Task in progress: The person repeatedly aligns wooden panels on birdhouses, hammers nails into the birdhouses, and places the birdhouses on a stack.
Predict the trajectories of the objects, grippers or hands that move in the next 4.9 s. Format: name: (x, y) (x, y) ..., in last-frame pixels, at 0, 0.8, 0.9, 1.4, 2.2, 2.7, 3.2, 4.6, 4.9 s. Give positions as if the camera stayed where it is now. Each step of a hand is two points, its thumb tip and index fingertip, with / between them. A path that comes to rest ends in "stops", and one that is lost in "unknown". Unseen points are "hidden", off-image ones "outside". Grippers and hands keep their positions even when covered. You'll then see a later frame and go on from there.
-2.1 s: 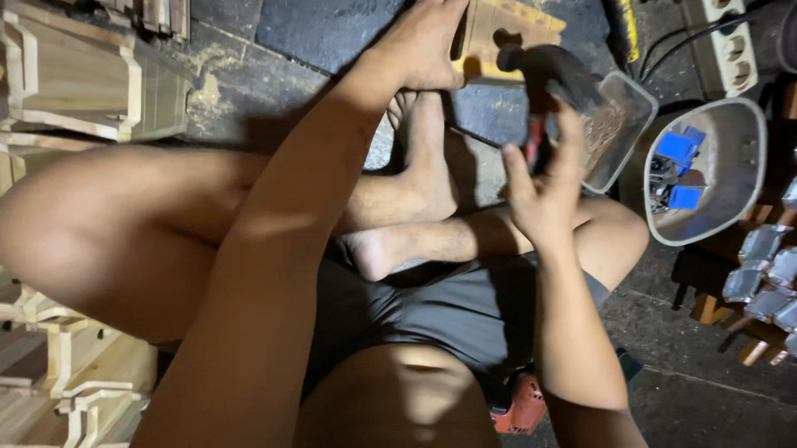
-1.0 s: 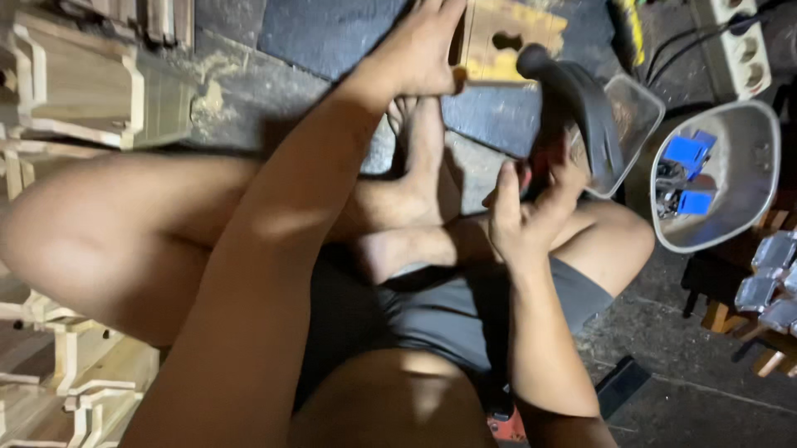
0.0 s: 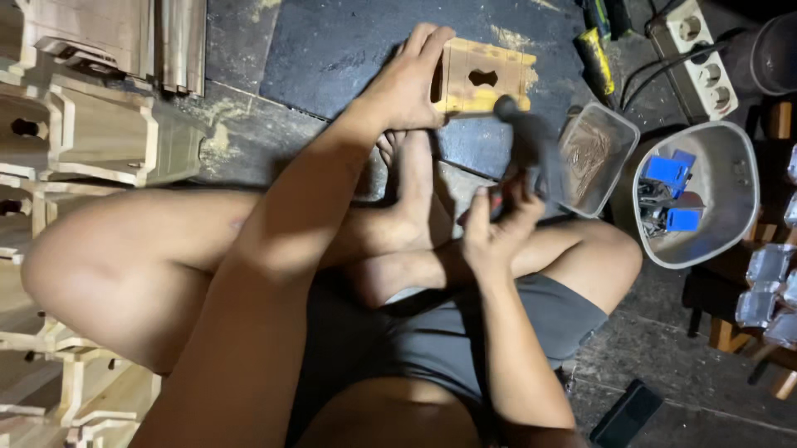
claw hammer with red and black handle: (521, 156) (489, 135) (483, 137) (501, 145) (511, 167) (502, 186) stops
assembled wooden birdhouse: (483, 78) (480, 75) (472, 91) (479, 66) (475, 63) (477, 96) (464, 120) (464, 72) (461, 82)
left hand: (447, 116)/(451, 34) (443, 120)/(447, 35) (443, 121)/(446, 37) (446, 122)/(438, 23) (466, 82)/outside (441, 111)/(403, 39) (426, 125)/(399, 97) (479, 83)/(454, 74) (473, 94)/(456, 76)
right hand: (477, 185)/(499, 168) (480, 175)/(494, 152) (474, 174)/(488, 143) (485, 185)/(502, 152) (484, 179)/(504, 154) (549, 167)/(562, 151) (547, 166)/(547, 163) (530, 147)/(539, 146) (499, 128)/(508, 131)

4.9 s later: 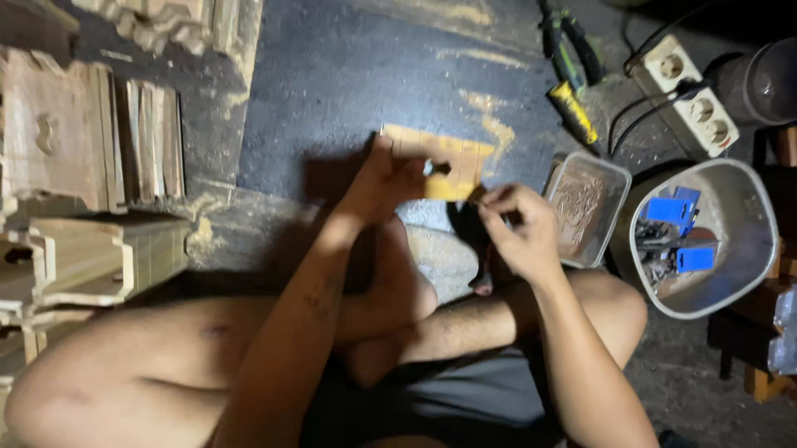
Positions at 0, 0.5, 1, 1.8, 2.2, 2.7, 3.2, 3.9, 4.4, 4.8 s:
claw hammer with red and black handle: (482, 255) (482, 255) (482, 255) (491, 233) (546, 238) (514, 221) (516, 220) (498, 217) (469, 208) (539, 214)
assembled wooden birdhouse: (433, 165) (440, 156) (445, 153) (435, 156) (448, 157) (441, 156) (435, 149) (442, 148) (433, 150) (442, 154)
left hand: (446, 178)/(428, 159) (430, 158)/(407, 144) (432, 155)/(410, 138) (434, 152)/(416, 131) (433, 174)/(408, 135) (432, 168)/(418, 141) (429, 161)/(416, 136) (423, 167)/(411, 133) (438, 179)/(429, 150) (423, 157)/(412, 124)
right hand: (478, 208)/(487, 212) (450, 190)/(459, 189) (447, 191)/(452, 187) (472, 257)/(503, 227) (515, 259)/(538, 234) (489, 258)/(511, 216) (480, 254)/(502, 223) (481, 259)/(503, 223) (471, 233)/(482, 196) (510, 222)/(550, 185)

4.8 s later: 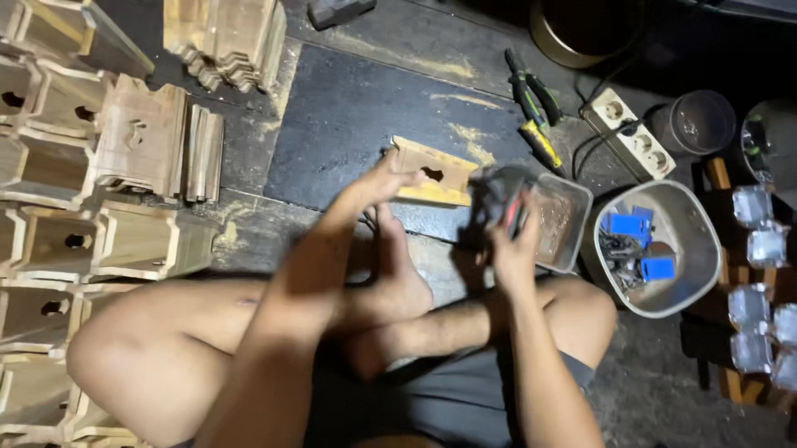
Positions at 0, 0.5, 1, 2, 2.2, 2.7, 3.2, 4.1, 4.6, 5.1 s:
claw hammer with red and black handle: (508, 205) (476, 171) (476, 171) (476, 171) (476, 171) (476, 171) (480, 191) (471, 209) (475, 192) (463, 207)
assembled wooden birdhouse: (431, 173) (409, 163) (437, 167) (437, 165) (435, 165) (441, 161) (437, 171) (439, 170) stops
left hand: (416, 174)/(406, 149) (408, 152)/(428, 131) (418, 202)/(432, 133) (427, 203)/(430, 141) (428, 204)/(430, 141) (426, 205)/(433, 143) (434, 206)/(430, 143) (429, 198)/(429, 145) (424, 195)/(429, 143) (434, 193)/(431, 140)
right hand: (488, 218)/(517, 187) (532, 238)/(535, 230) (532, 229)/(539, 226) (442, 188)/(433, 185) (440, 193)/(438, 174) (440, 195)/(439, 179) (476, 206)/(490, 197) (470, 244)/(480, 210) (471, 238)/(478, 206) (462, 242)/(463, 211)

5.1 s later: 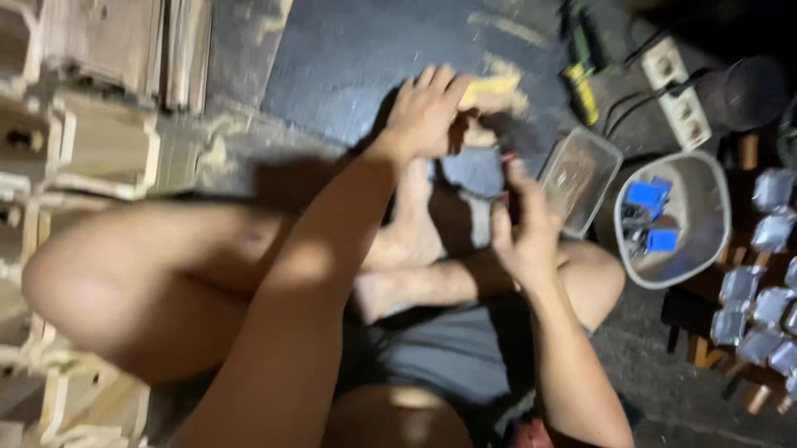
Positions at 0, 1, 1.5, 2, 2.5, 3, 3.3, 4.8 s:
claw hammer with red and black handle: (508, 162) (488, 161) (529, 120) (509, 125) stops
assembled wooden birdhouse: (479, 109) (488, 102) (538, 123) outside outside (236, 428) outside outside
left hand: (463, 140)/(470, 76) (455, 130)/(468, 75) (479, 163)/(472, 71) (510, 395)/(499, 360) outside outside outside outside
right hand: (496, 201)/(505, 167) (485, 206)/(491, 174) (517, 125)/(529, 112) (573, 424)/(714, 272) outside/(551, 323) (371, 386)/(380, 229) (393, 281)/(394, 227) (436, 235)/(440, 202)

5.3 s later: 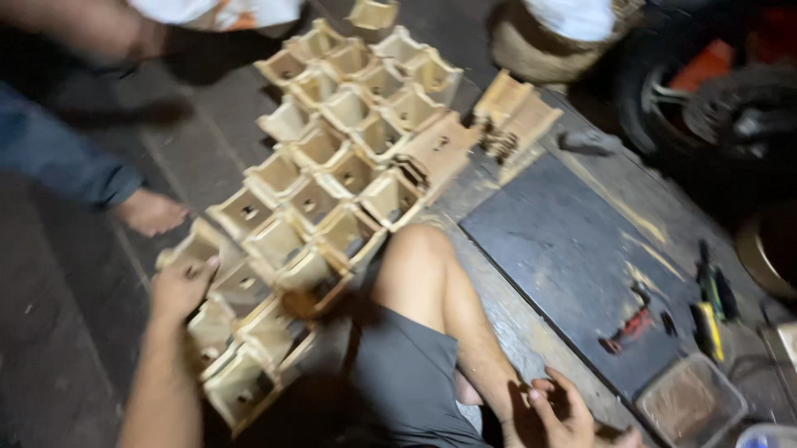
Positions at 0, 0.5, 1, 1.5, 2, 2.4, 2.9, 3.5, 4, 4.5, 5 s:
assembled wooden birdhouse: (197, 253) (218, 266) (218, 266) (218, 266) hidden hidden hidden hidden hidden hidden hidden
wooden panel with cutout hole: (438, 146) (438, 146) (450, 148) (451, 148) (538, 194) (535, 217) (535, 217) (535, 217) (543, 217) (570, 209) (640, 283)
plain notched wooden panel: hidden hidden hidden hidden hidden hidden (522, 125) (605, 246) (596, 255) (617, 276) (663, 328)
left hand: (216, 262)/(198, 280) (364, 229)/(351, 201) (459, 178)/(443, 118) (457, 181)/(451, 113) (541, 222)/(547, 172) (544, 177)/(543, 137) (520, 145)/(520, 122) (578, 259)/(586, 226) (543, 238)/(550, 195) (575, 239)/(559, 214) (598, 321)/(643, 278)
right hand: (533, 397)/(547, 372) (541, 406)/(556, 382) (549, 398)/(566, 376) (550, 388)/(565, 367) (534, 386)/(555, 363) (526, 391)/(546, 368) (530, 387)/(544, 365) (531, 391)/(546, 370) (602, 276)/(620, 237) (602, 271)/(649, 255) (651, 317)/(682, 308)

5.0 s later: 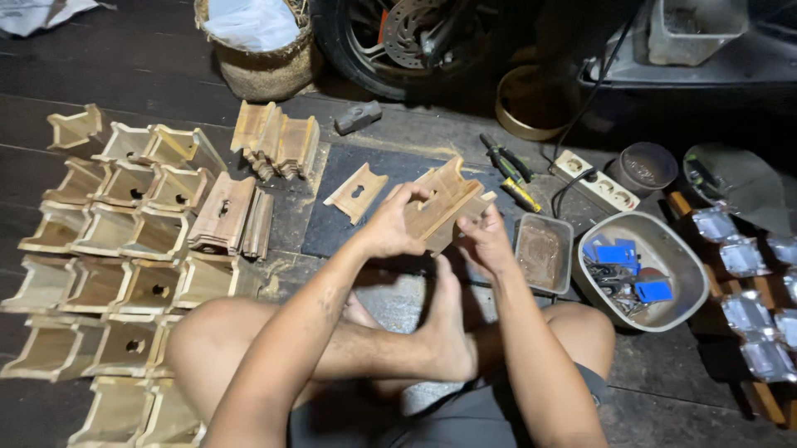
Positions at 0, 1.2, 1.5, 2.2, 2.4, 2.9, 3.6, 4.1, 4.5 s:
wooden panel with cutout hole: (438, 199) (424, 239) (426, 238) stops
plain notched wooden panel: (466, 221) (432, 258) (435, 260) (434, 260) (436, 260) (439, 262) (441, 259) stops
left hand: (422, 251)/(425, 198) (417, 252)/(423, 241) (420, 253)/(426, 241) stops
right hand: (452, 220)/(468, 198) (446, 262)/(457, 251) (446, 265)/(456, 253) (448, 267)/(456, 255) (452, 265)/(459, 255) (467, 259)/(477, 248) (527, 275)/(527, 270) (487, 250)/(489, 246) (462, 248)/(464, 247)

